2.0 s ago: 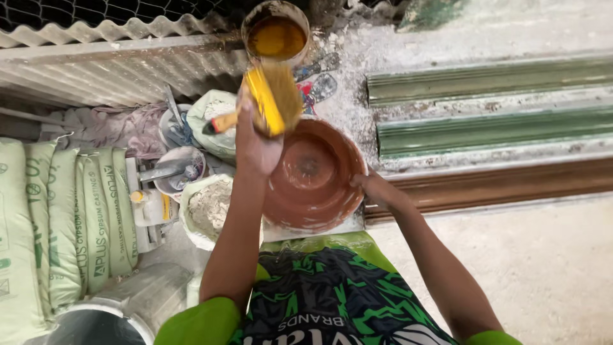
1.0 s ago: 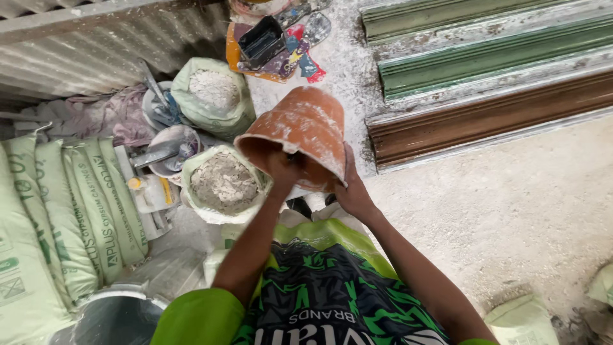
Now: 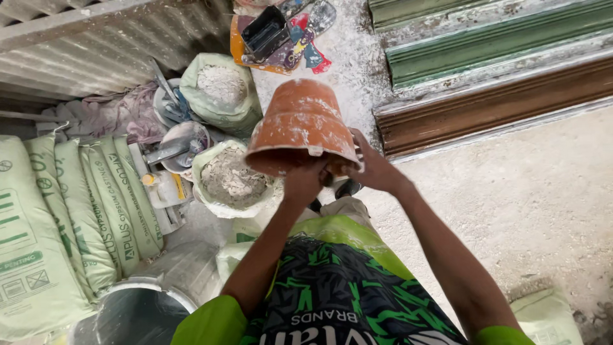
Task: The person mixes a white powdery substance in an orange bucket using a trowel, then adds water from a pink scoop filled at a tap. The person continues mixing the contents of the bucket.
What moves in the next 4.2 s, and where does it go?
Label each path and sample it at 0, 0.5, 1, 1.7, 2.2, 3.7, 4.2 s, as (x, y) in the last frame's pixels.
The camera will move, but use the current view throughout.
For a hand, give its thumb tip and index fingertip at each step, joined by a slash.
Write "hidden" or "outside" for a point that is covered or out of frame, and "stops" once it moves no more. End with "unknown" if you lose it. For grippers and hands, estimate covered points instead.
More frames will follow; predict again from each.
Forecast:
yellow paintbrush: (328, 173) (325, 176) (321, 178) (296, 153) (290, 154) (299, 163) (306, 164)
left hand: (327, 175)/(328, 159) (324, 148)/(314, 140) (320, 167)/(315, 151) (300, 152)/(295, 148) (300, 147)/(291, 131) (310, 157)/(299, 144) (312, 169)/(311, 155)
right hand: (342, 169)/(346, 125) (345, 173)/(351, 128) (334, 170)/(355, 130) (343, 171)/(350, 120) (345, 171)/(358, 134) (328, 178)/(329, 175) (351, 175)/(358, 128)

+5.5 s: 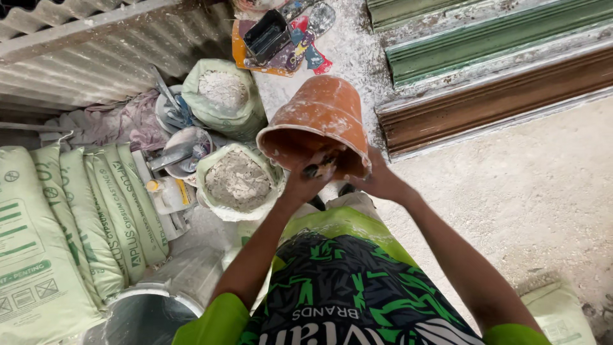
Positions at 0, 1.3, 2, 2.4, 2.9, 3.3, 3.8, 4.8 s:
orange bucket: (315, 127) (326, 129) (326, 137) (320, 138) (315, 135) (309, 138) (308, 136) (311, 126)
yellow paintbrush: (323, 162) (300, 147) (341, 154) (319, 144) (320, 132) (320, 122) (324, 148) (294, 101)
left hand: (333, 175)/(335, 155) (317, 155)/(306, 148) (345, 141)/(350, 134) (338, 131)/(347, 127) (345, 128)/(347, 117) (331, 129)/(329, 125) (324, 132)/(321, 131) (282, 101)/(294, 83)
right hand: (346, 176)/(363, 134) (360, 165)/(380, 135) (352, 100)/(342, 81) (327, 95)/(316, 76) (317, 91)/(308, 77) (309, 97)/(300, 80) (310, 90)/(304, 73) (321, 74)/(313, 65)

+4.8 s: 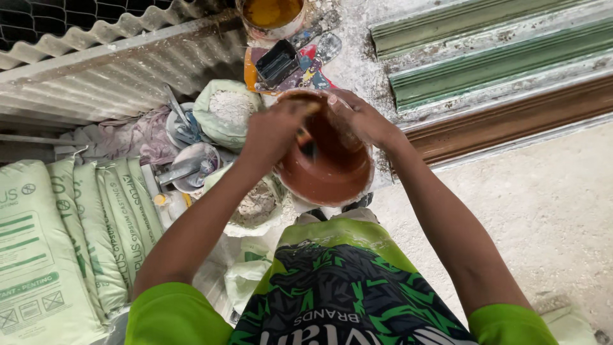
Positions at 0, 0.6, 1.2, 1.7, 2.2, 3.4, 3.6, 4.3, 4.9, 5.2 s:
orange bucket: (322, 149) (319, 144) (325, 133) (356, 92) (365, 76) (442, 224) (525, 263) outside outside outside
yellow paintbrush: (306, 125) (292, 105) (319, 98) outside outside outside outside hidden hidden hidden
left hand: (295, 126)/(307, 110) (295, 121)/(293, 104) (323, 88)/(325, 84) outside outside (409, 188)/(402, 189) (526, 229)/(510, 223) outside outside outside
right hand: (332, 102)/(324, 93) (348, 92)/(335, 92) (364, 79)/(347, 81) (385, 35)/(375, 40) (390, 21)/(377, 28) (495, 213)/(488, 210) (579, 265)/(567, 260) outside outside outside

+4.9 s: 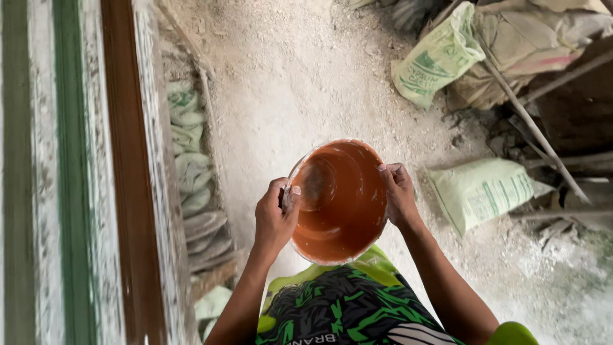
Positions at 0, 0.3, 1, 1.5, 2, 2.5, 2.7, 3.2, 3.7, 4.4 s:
orange bucket: (336, 202) (312, 59) outside outside outside outside outside outside outside outside
left hand: (297, 189)/(289, 184) (274, 31)/(268, 33) outside outside outside outside outside outside outside outside
right hand: (385, 169)/(382, 174) (353, 33)/(353, 41) outside outside outside outside outside outside outside outside

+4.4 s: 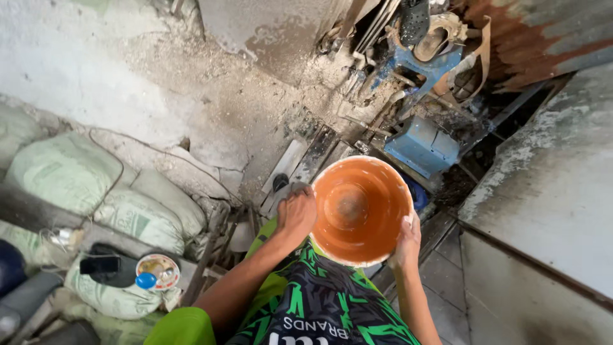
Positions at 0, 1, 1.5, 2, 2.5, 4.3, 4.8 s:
orange bucket: (359, 211) (321, 114) (311, 102) (301, 96) (269, 87) (232, 68) (232, 68)
left hand: (307, 201)/(305, 194) (266, 133)/(265, 129) (259, 139)/(256, 143) (218, 114)/(225, 114) (244, 97)/(234, 97) unknown
right hand: (405, 217)/(405, 202) (372, 89)/(366, 79) (353, 59)/(344, 52) (335, 64)/(330, 54) (282, 60)/(286, 56) (309, 36)/(306, 35) (308, 40)/(305, 34)

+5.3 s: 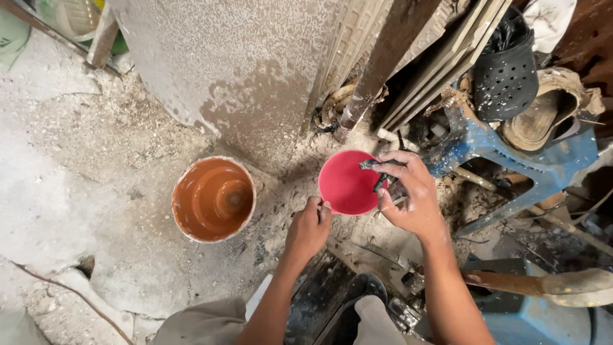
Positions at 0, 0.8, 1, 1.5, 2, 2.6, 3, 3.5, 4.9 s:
left hand: (325, 205)/(320, 207) (330, 199)/(324, 208) (331, 202)/(326, 209) (329, 199)/(321, 210) (329, 201)/(324, 212) (326, 200)/(321, 200) (327, 197)/(322, 205) (324, 206)/(318, 183) (325, 202)/(322, 214)
right hand: (383, 192)/(377, 168) (369, 159)/(368, 146) (370, 160)/(369, 147) (377, 158)/(371, 148) (394, 166)/(376, 148) (396, 168)/(379, 151) (396, 169)/(379, 151) (392, 169)/(378, 152) (392, 172)/(375, 155)

